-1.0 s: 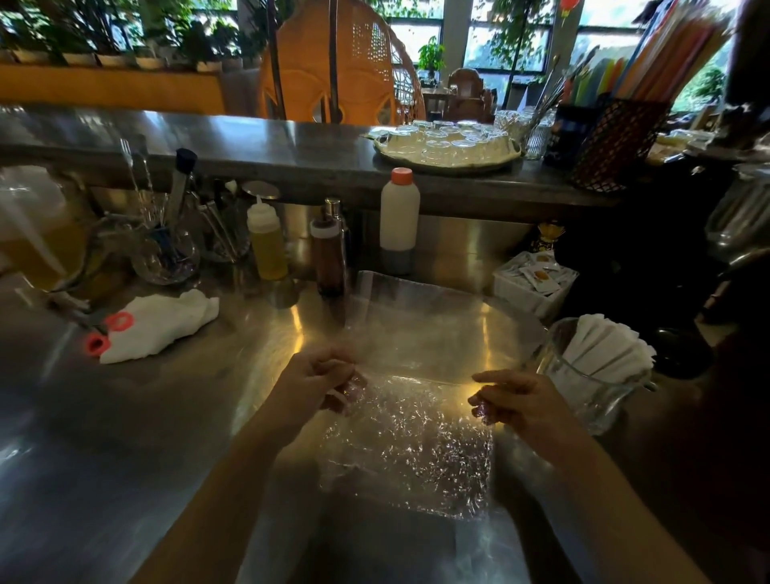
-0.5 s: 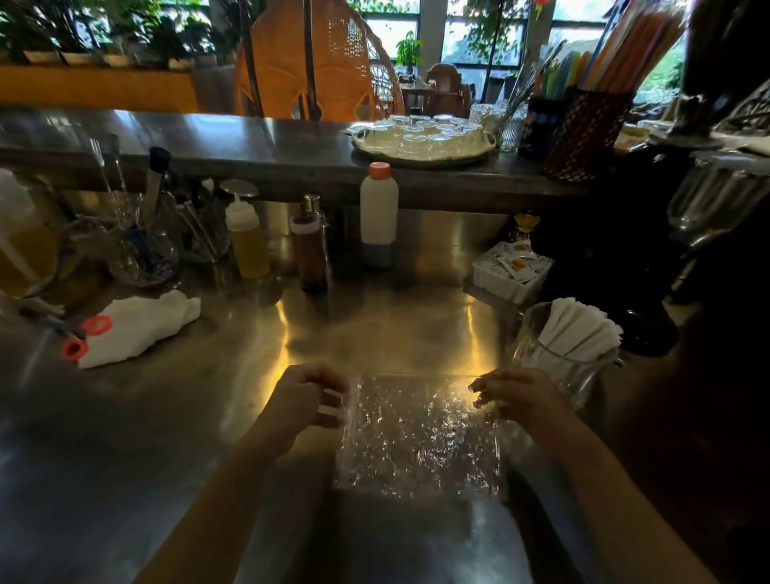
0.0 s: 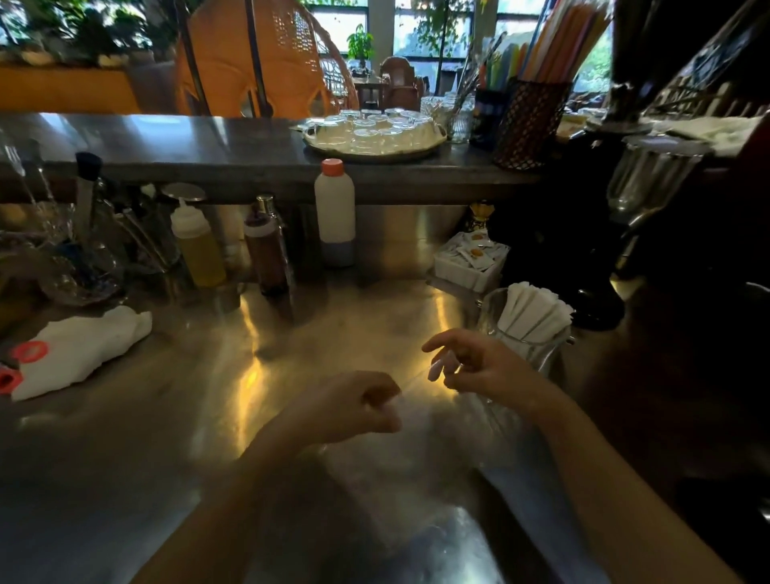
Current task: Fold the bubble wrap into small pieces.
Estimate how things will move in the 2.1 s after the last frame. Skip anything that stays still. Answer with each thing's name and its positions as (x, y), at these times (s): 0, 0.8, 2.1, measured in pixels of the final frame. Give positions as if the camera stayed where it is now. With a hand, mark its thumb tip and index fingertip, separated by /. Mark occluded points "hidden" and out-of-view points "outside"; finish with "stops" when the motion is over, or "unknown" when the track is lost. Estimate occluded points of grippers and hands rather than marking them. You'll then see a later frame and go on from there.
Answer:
clear bubble wrap sheet: (415, 452) (380, 385) (360, 326)
left hand: (404, 422)/(401, 405) (361, 373)/(356, 369) (336, 323)/(335, 320)
right hand: (442, 381)/(422, 349) (416, 370)/(426, 347) (373, 318)/(379, 314)

